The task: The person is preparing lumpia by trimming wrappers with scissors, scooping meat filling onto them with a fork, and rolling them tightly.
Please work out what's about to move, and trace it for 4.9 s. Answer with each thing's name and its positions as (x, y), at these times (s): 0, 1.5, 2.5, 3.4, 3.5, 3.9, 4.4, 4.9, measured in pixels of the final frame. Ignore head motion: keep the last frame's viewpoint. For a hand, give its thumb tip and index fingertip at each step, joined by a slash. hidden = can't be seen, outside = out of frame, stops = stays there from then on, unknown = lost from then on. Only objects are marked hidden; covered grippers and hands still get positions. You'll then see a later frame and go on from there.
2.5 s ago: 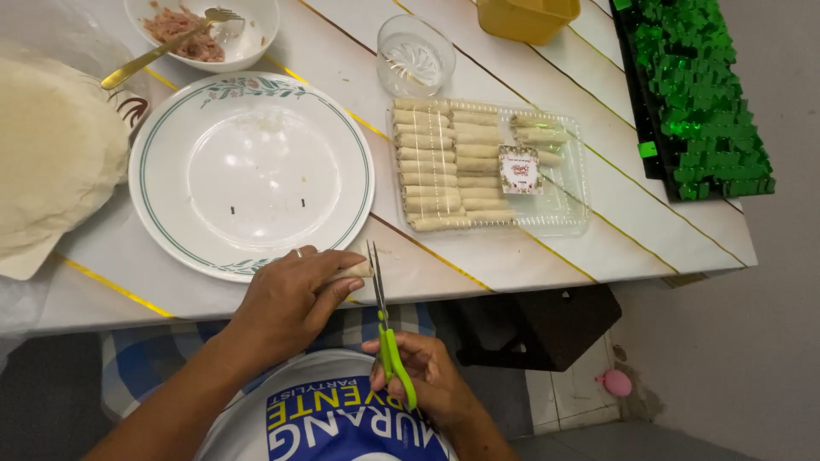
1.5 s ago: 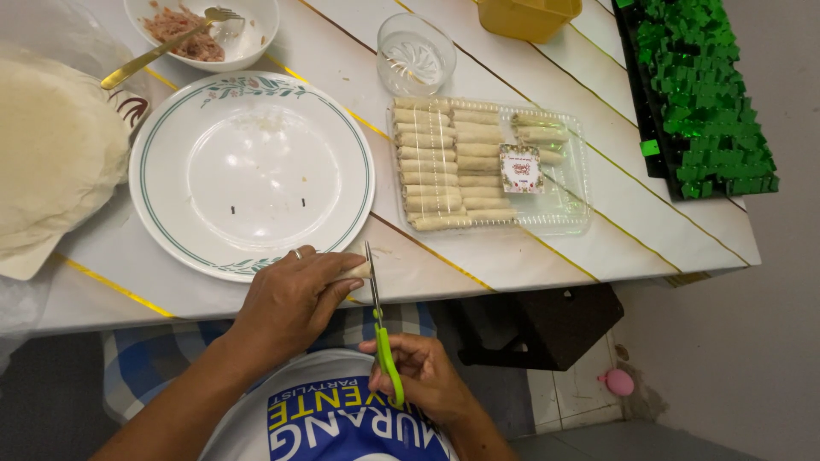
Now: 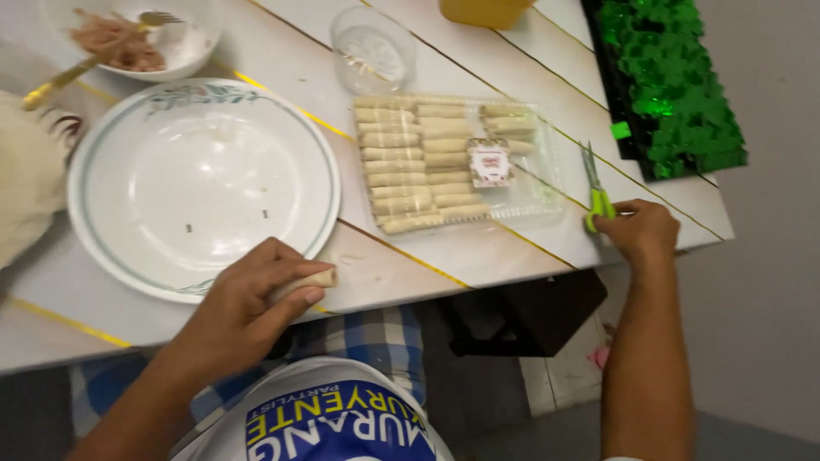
rolled lumpia: (307, 280) (309, 272) (315, 298) (301, 314) (300, 316) (301, 318) (292, 319) (291, 318)
left hand: (315, 295)/(331, 267) (321, 281)/(333, 254) (324, 308)/(341, 274) (318, 321)/(325, 288) (320, 327)/(327, 303) (319, 330)/(321, 300) (310, 333)/(313, 305) (295, 327)/(298, 303)
right hand: (592, 219)/(611, 213) (593, 203)/(595, 200) (341, 300)/(346, 295) (328, 326)/(330, 289) (332, 322)/(328, 298) (331, 323)/(326, 302) (323, 319)/(320, 302) (318, 323)/(317, 305)

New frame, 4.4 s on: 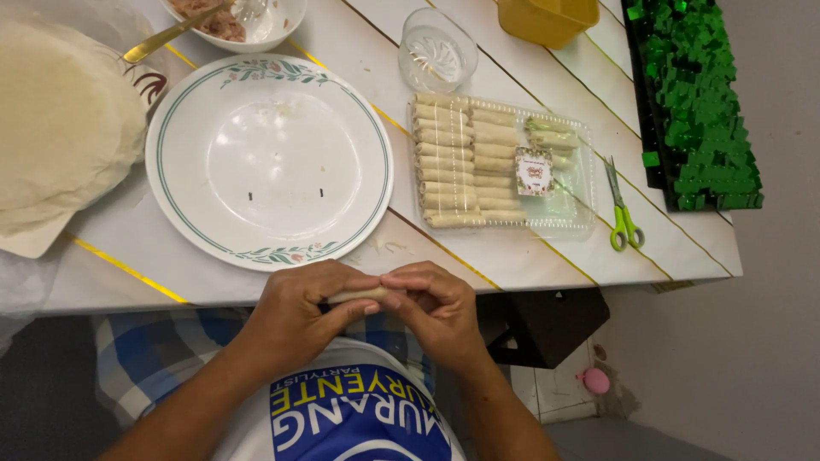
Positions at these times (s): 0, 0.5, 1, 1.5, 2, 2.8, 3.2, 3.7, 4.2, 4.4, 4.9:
rolled lumpia: (360, 295) (354, 295) (354, 296) (358, 300) (364, 300) (358, 308) (368, 300) (451, 301) (565, 309) (567, 307) (597, 241)
clear plastic clamshell container of lumpia: (501, 165) (501, 165) (501, 165) (501, 165) (501, 165) (501, 165) (501, 165) (501, 165) (501, 165) (505, 168) (519, 166)
left hand: (378, 309)/(382, 284) (361, 303)/(367, 280) (356, 303)/(364, 277) (359, 313)/(362, 278) (358, 323)/(356, 261) (366, 318)/(368, 288) (363, 313)/(364, 285) (420, 315)/(421, 288) (469, 246)/(501, 212) (470, 238)/(500, 211) (519, 185)/(538, 149)
right hand: (386, 299)/(385, 282) (381, 302)/(381, 285) (378, 301)/(379, 281) (374, 305)/(376, 283) (378, 303)/(378, 282) (385, 306)/(378, 289) (376, 316)/(379, 286) (443, 312)/(448, 293) (543, 320)/(546, 309) (545, 319)/(549, 307) (567, 251)/(569, 239)

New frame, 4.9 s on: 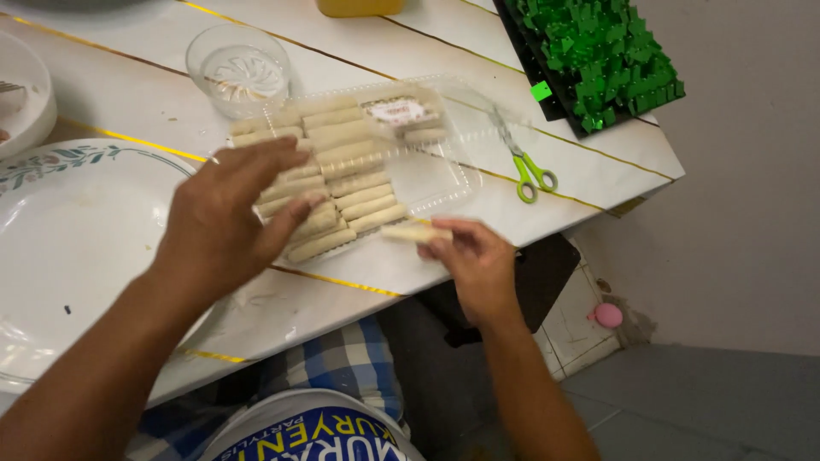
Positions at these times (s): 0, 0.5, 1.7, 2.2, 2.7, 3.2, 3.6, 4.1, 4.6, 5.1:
rolled lumpia: (416, 234) (349, 178) (353, 178) (352, 174) (357, 175) hidden hidden hidden hidden hidden
left hand: (314, 201)/(308, 157) (282, 182)/(268, 140) (284, 188)/(271, 141) (285, 191)/(275, 141) (285, 207)/(275, 161) (290, 263)/(284, 235) (289, 267)/(278, 237) (286, 271)/(278, 241) (224, 362)/(229, 354) outside
right hand: (431, 240)/(434, 224) (369, 175)/(370, 165) (359, 184)/(387, 148) (347, 180)/(388, 146) (475, 167)/(481, 156) (529, 187)/(519, 171) (541, 191)/(526, 175) (492, 181)/(498, 163) (497, 184)/(500, 172) (439, 188)/(450, 179)

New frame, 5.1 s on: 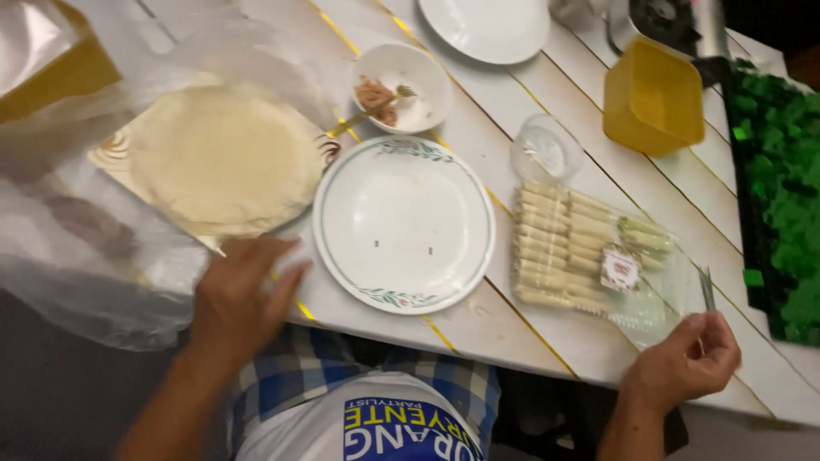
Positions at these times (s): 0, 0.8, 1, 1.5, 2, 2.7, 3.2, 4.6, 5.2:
thin round lumpia wrapper: (228, 159) (228, 159) (228, 159) (228, 159) (228, 159) (228, 159) (228, 159) (219, 153) (210, 149)
left hand: (301, 265)/(294, 244) (280, 209)/(270, 189) (274, 203)/(272, 191) (252, 193)/(254, 173) (152, 208)/(131, 172) (201, 206)/(192, 168) (256, 196)/(256, 166) (246, 168)/(242, 149) (225, 162)/(221, 142)
right hand: (701, 319)/(717, 318) (371, 253)/(380, 224) (350, 244)/(356, 215) (310, 203)/(317, 176) (270, 200)/(278, 174) (302, 181)/(309, 165) (300, 180)/(298, 164) (299, 172)/(299, 149) (262, 160)/(255, 138)

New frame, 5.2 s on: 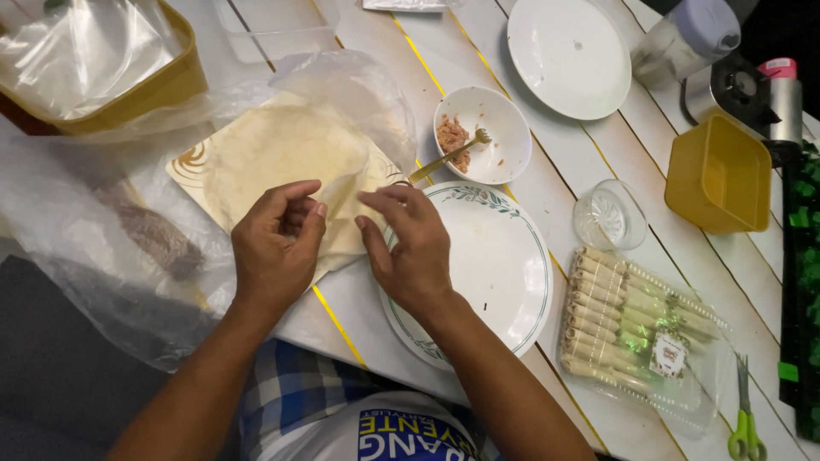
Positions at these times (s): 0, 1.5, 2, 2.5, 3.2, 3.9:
thin round lumpia wrapper: (287, 174) (295, 181) (295, 182) (296, 180) (295, 180) (300, 154)
left hand: (317, 207)/(318, 186) (309, 241)/(305, 210) (331, 250)/(333, 221) (316, 229)/(319, 204) (327, 241)/(332, 213) (317, 211)/(338, 179)
right hand: (360, 215)/(358, 192) (347, 248)/(359, 220) (344, 245)/(356, 219) (348, 248)/(357, 225) (347, 247)/(357, 224) (342, 223)/(362, 178)

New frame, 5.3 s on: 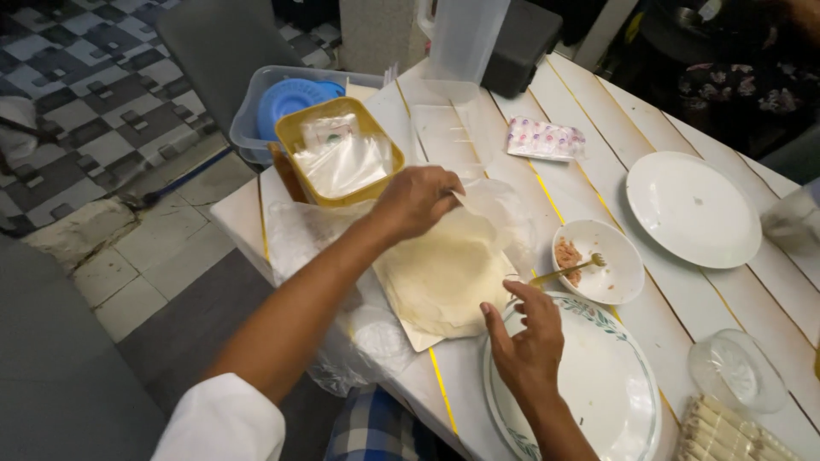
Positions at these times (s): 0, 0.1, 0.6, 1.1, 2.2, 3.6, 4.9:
thin round lumpia wrapper: (442, 250) (439, 246) (456, 271) (496, 334) (589, 382) (578, 406) (566, 383)
left hand: (459, 202)/(460, 196) (458, 191)/(464, 186) (484, 220)/(484, 218) (521, 288)/(512, 292) (582, 336)/(573, 336) (519, 398)/(525, 399) (512, 381)/(518, 384)
right hand: (487, 307)/(504, 286) (487, 316)/(507, 293) (485, 331)/(516, 297) (555, 335)/(532, 337) (654, 373)/(640, 377) outside (589, 396)/(582, 370)

